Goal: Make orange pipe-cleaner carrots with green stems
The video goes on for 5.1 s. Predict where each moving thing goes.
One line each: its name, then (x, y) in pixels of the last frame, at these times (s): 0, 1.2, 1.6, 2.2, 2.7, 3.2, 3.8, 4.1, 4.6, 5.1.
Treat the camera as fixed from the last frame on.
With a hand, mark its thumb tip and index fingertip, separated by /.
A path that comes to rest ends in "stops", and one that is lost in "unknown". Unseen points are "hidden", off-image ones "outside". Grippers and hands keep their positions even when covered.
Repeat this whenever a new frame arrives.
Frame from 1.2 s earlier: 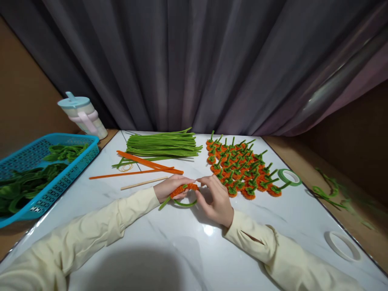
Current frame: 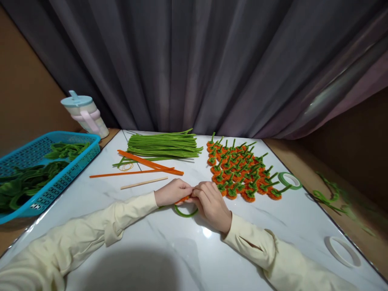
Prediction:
orange pipe-cleaner coil with green stem: (186, 199) (187, 188) (184, 186) (182, 190) (188, 186) (187, 188) (184, 189) (181, 196) (175, 188) (170, 185)
left hand: (193, 191)/(186, 200) (195, 196)/(187, 193) (185, 188)/(182, 188) (183, 185)/(188, 186) (175, 169)/(178, 172) (179, 178)/(167, 187) (173, 178)/(164, 187) (185, 192)/(187, 195) (178, 184)/(179, 190) (174, 182)/(174, 189)
right hand: (192, 196)/(191, 198) (197, 192)/(193, 194) (200, 195)/(197, 199) (188, 192)/(188, 197) (193, 187)/(198, 194) (192, 187)/(198, 194) (192, 188)/(198, 195) (188, 192)/(192, 199) (190, 190)/(196, 197) (191, 191)/(197, 198)

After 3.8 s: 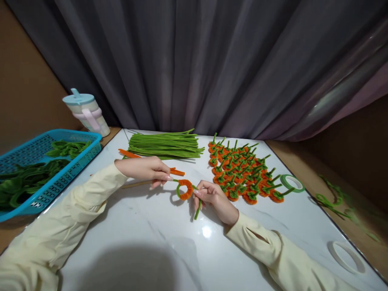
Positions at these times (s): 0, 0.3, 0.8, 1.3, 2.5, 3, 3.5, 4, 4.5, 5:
orange pipe-cleaner coil with green stem: (186, 190) (183, 197) (176, 189) (171, 185) (186, 211) (186, 211) (189, 188) (182, 203) (185, 202) (188, 201)
left hand: (174, 179)/(165, 188) (186, 193)/(188, 196) (179, 185)/(180, 191) (175, 183)/(176, 190) (195, 201)/(191, 202) (196, 202)/(191, 201) (195, 189)/(190, 190) (182, 197)/(182, 192) (182, 205)/(183, 203) (184, 202)/(179, 207)
right hand: (193, 190)/(200, 196) (190, 193)/(194, 200) (191, 191)/(198, 198) (193, 192)/(199, 199) (178, 217)/(175, 219) (180, 216)/(180, 217) (193, 189)/(189, 189) (195, 212)/(185, 208) (183, 213)/(186, 197) (188, 208)/(186, 198)

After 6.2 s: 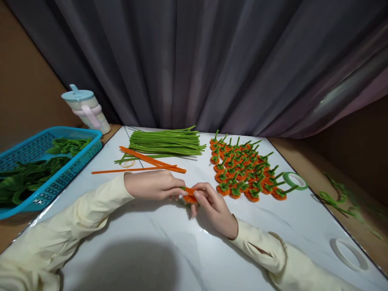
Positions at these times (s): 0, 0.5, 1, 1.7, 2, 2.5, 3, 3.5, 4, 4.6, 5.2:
orange pipe-cleaner coil with green stem: (190, 196) (187, 200) (184, 201) (184, 201) (184, 201) (189, 206) (194, 204) (194, 195) stops
left hand: (186, 194)/(180, 200) (188, 188)/(183, 194) (186, 187)/(183, 191) (189, 189)/(182, 192) (189, 188)/(182, 192) (193, 191)/(185, 199) (194, 195)/(185, 203) (194, 185)/(185, 195) (194, 184)/(184, 195) (193, 189)/(185, 195) (192, 192)/(186, 196)
right hand: (196, 193)/(191, 193) (193, 188)/(190, 199) (189, 193)/(188, 202) (185, 211)/(184, 207) (186, 210)/(183, 208) (185, 205)/(180, 206) (187, 207)/(185, 215) (187, 199)/(191, 188) (192, 197)/(190, 187) (194, 192)/(195, 190) (193, 193)/(193, 191)

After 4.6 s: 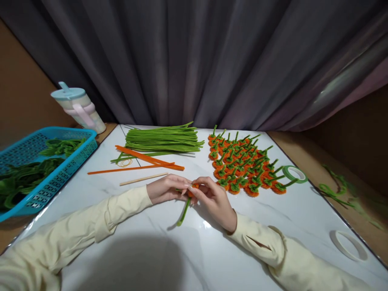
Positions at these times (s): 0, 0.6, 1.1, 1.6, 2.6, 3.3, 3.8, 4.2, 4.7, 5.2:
orange pipe-cleaner coil with green stem: (192, 191) (191, 192) (191, 188) (190, 191) (184, 236) (180, 229) (184, 245) (184, 244) (182, 232) (188, 236)
left hand: (191, 186)/(184, 193) (191, 190)/(184, 194) (186, 183)/(191, 177) (195, 194)/(198, 186) (190, 243)/(197, 229) (183, 224)/(190, 219) (184, 237)/(190, 237) (181, 234)/(188, 234) (183, 224)/(192, 216) (193, 231)/(198, 218)
right hand: (192, 189)/(194, 187) (191, 191)/(191, 188) (194, 192)/(190, 182) (202, 189)/(200, 187) (196, 235)/(197, 235) (200, 241)/(201, 238) (189, 263)/(194, 252) (193, 261)/(195, 250) (190, 246)/(193, 226) (196, 235)/(196, 230)

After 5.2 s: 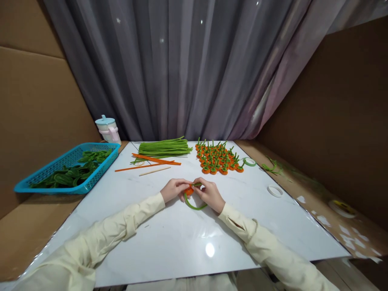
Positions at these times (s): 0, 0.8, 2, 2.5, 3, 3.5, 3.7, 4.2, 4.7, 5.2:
orange pipe-cleaner coil with green stem: (189, 191) (186, 188) (189, 181) (185, 185) stops
left hand: (191, 185)/(193, 185) (189, 183)/(189, 184) (188, 178)/(189, 176) (191, 179)/(188, 187) (191, 181)/(187, 183) stops

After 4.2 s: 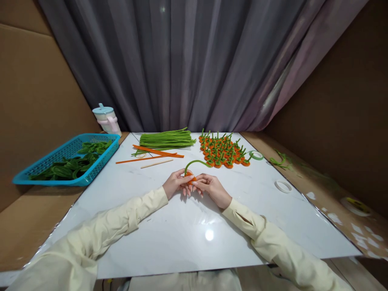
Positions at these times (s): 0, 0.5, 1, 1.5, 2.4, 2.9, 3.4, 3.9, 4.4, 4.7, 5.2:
right hand: (194, 182)/(194, 183) (195, 181)/(194, 181) (194, 180)/(195, 182) (195, 180)/(196, 177) (196, 182)/(194, 180) (197, 183)/(193, 183) (198, 181)/(196, 179) (200, 182)/(195, 177) (199, 183)/(194, 180) (201, 180)/(198, 179) (202, 182)/(194, 180)

